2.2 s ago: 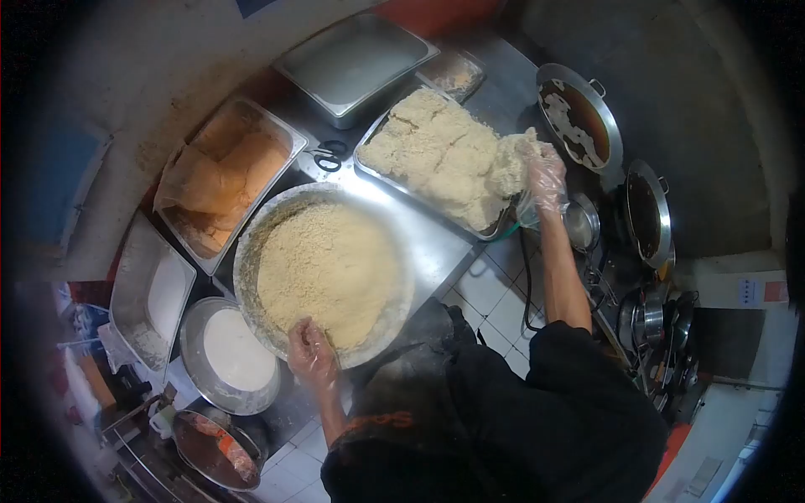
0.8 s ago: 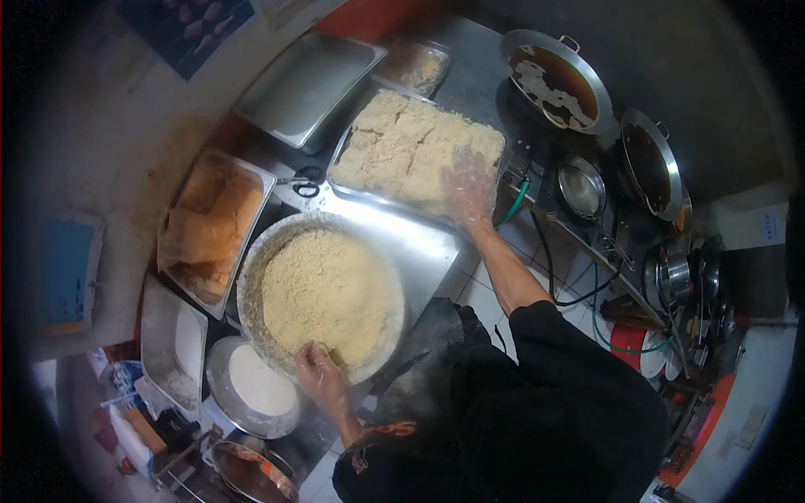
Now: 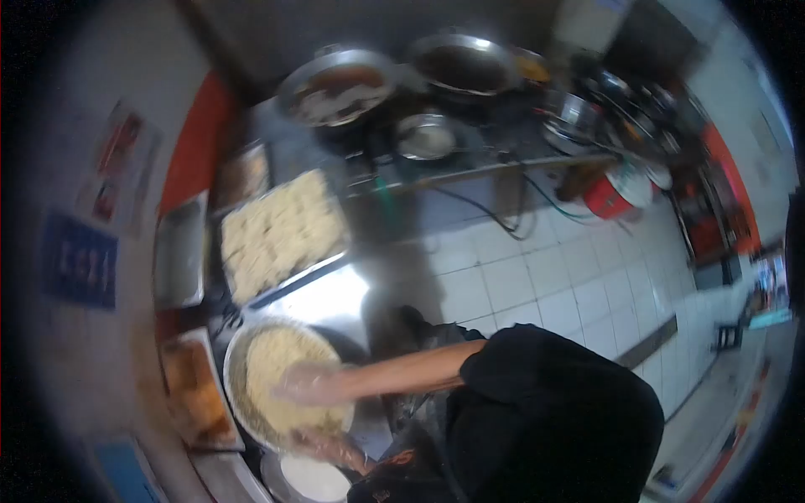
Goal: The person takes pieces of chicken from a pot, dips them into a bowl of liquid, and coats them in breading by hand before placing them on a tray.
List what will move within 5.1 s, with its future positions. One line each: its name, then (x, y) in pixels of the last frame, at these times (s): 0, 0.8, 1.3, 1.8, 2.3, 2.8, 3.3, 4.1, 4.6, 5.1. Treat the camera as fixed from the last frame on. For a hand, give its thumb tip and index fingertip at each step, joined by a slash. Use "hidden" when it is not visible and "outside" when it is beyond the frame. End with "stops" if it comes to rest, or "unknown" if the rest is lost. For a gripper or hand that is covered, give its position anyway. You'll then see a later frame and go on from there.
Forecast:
left hand: (300, 426)/(291, 426) (500, 280)/(489, 273) (502, 299)/(496, 294) (579, 268)/(571, 271) (496, 404)/(489, 403) outside outside outside outside outside
right hand: (283, 394)/(292, 391) (595, 298)/(592, 289) (612, 341)/(611, 340) (609, 330)/(607, 326) (561, 279)/(559, 278) (359, 406)/(345, 396) (259, 446)/(249, 444) outside outside outside

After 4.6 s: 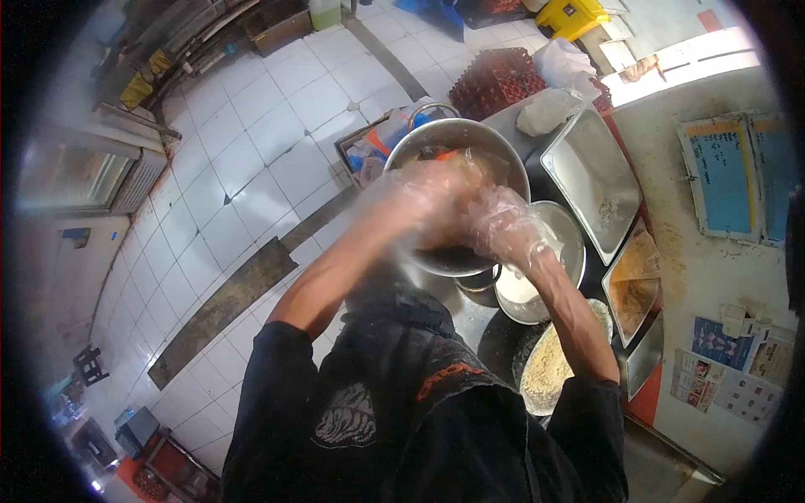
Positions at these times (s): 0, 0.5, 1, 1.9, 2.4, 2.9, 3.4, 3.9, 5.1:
chicken fillet: hidden hidden hidden (455, 221) (476, 214) (513, 216) (518, 242) (522, 276) (557, 336)
clear plastic bag of raw chicken: (450, 211) (457, 220) (464, 224) (443, 216) (449, 214) (468, 221) (455, 215) stops
left hand: (455, 187)/(452, 187) (458, 197)/(452, 189) (445, 207)/(447, 198) (452, 195)/(447, 179) (438, 187)/(430, 173) (476, 225)/(469, 205) (510, 254)/(508, 243) (524, 294)/(529, 266) (549, 307)/(550, 295)
right hand: (475, 225)/(470, 213) (484, 232)/(480, 228) (499, 232)/(499, 221) (453, 227)/(450, 218) (483, 218)/(477, 195) (519, 207)/(511, 194) (541, 272)/(540, 237) (547, 293)/(536, 285) (577, 344)/(567, 328)

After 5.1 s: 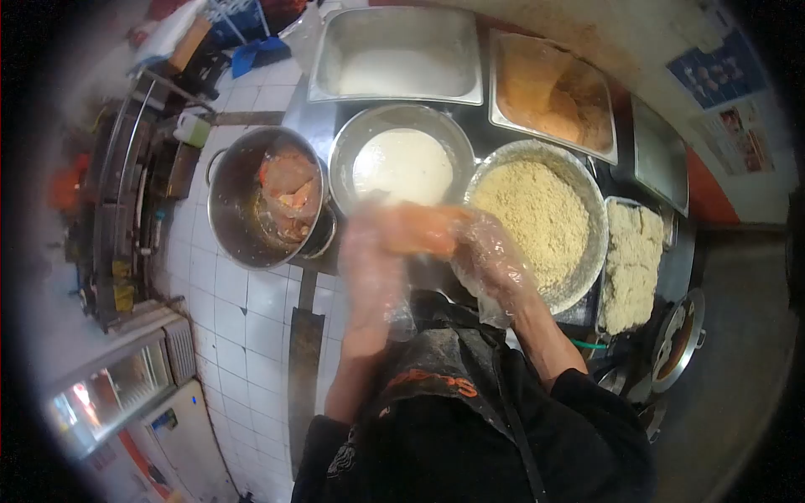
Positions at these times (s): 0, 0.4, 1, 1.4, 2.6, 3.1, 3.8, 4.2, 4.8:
chicken fillet: (418, 230) (423, 178) (413, 174) (410, 168) (406, 179) (404, 178) (401, 177) (535, 191) (527, 215)
left hand: (369, 213)/(375, 198) (371, 242)/(366, 230) (358, 242)/(358, 233) (367, 238)/(367, 231) (548, 272)/(570, 252) (553, 264)/(566, 224) (520, 304)/(529, 274) (526, 303)/(539, 281) (522, 268)/(509, 246)
right hand: (447, 220)/(430, 211) (431, 176)/(433, 166) (423, 162)/(425, 162) (423, 149)/(428, 149) (399, 193)/(402, 188) unknown

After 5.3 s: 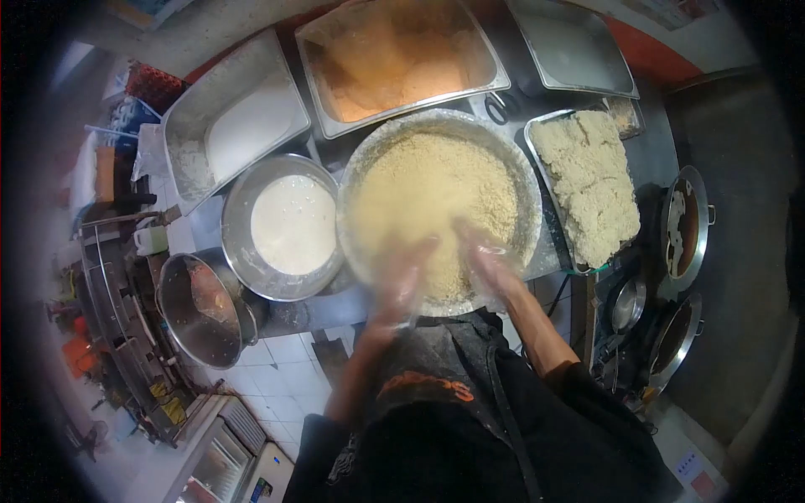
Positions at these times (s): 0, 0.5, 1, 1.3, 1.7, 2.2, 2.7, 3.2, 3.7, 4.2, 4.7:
left hand: (414, 254)/(415, 226) (434, 242)/(429, 210) (419, 232)/(447, 208) (432, 257)/(428, 225) (426, 256)/(423, 225) (424, 256)/(422, 225) (416, 185)/(412, 154) (451, 225)/(456, 210) (426, 251)/(422, 228) (424, 257)/(414, 229) (444, 244)/(448, 225)
right hand: (457, 230)/(454, 218) (374, 205)/(369, 185) (411, 189)/(393, 167) (396, 196)/(383, 171) (378, 209)/(370, 188) (372, 204)/(363, 185) (431, 144)/(438, 157) (393, 195)/(384, 177) (364, 215)/(360, 200) (363, 222)/(356, 209) (393, 194)/(386, 177)

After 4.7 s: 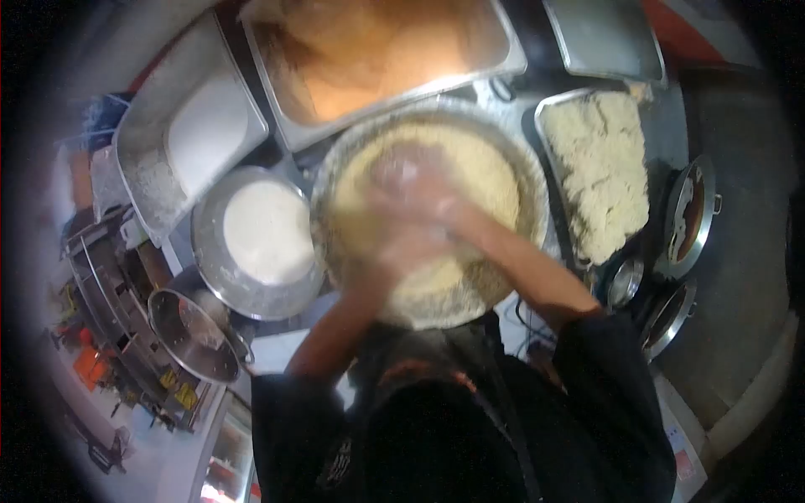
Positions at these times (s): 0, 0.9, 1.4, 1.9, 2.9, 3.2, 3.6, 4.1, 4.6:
chicken fillet: hidden hidden (447, 201) (447, 213) (667, 273) (649, 248) (635, 227) (617, 229) (617, 229)
left hand: (438, 246)/(442, 218) (419, 254)/(412, 223) (425, 280)/(421, 262) (419, 278)/(419, 256) (408, 267)/(405, 249) (406, 267)/(403, 249) (407, 267)/(399, 249) (392, 274)/(388, 262) (193, 345)/(185, 330)
right hand: (378, 201)/(369, 175) (342, 215)/(346, 192) (432, 190)/(443, 182) (433, 215)/(433, 201) (653, 268)/(666, 239) (657, 244)/(655, 226) (649, 216)/(648, 217) (646, 220)/(647, 209) (524, 218)/(528, 187)

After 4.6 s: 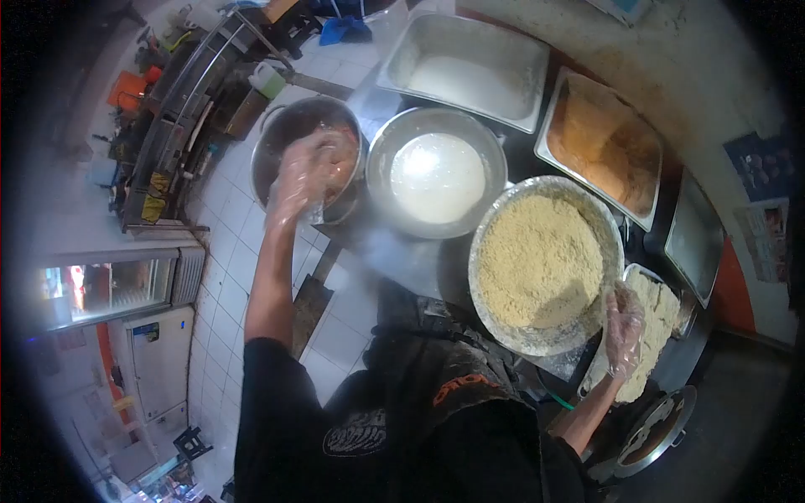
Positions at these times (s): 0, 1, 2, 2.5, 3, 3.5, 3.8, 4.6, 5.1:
chicken fillet: (337, 153) (328, 149) (425, 210) (414, 164) (441, 182) (441, 168) (446, 128) (443, 171) (444, 168)
left hand: (333, 151)/(336, 139) (318, 147)/(322, 143) (398, 203)/(411, 192) (390, 214)/(398, 209) (380, 221)/(390, 217) (390, 222)/(395, 217) (412, 229)/(416, 225) (553, 284)/(582, 265) (550, 321)/(578, 293)
right hand: (614, 294)/(620, 284) (516, 243)/(526, 228) (454, 214)/(463, 208) (428, 155)/(428, 153) (445, 176)/(457, 178) (456, 147)/(471, 153) (455, 115)/(476, 111) (441, 180)/(447, 177) (444, 173)/(441, 169)

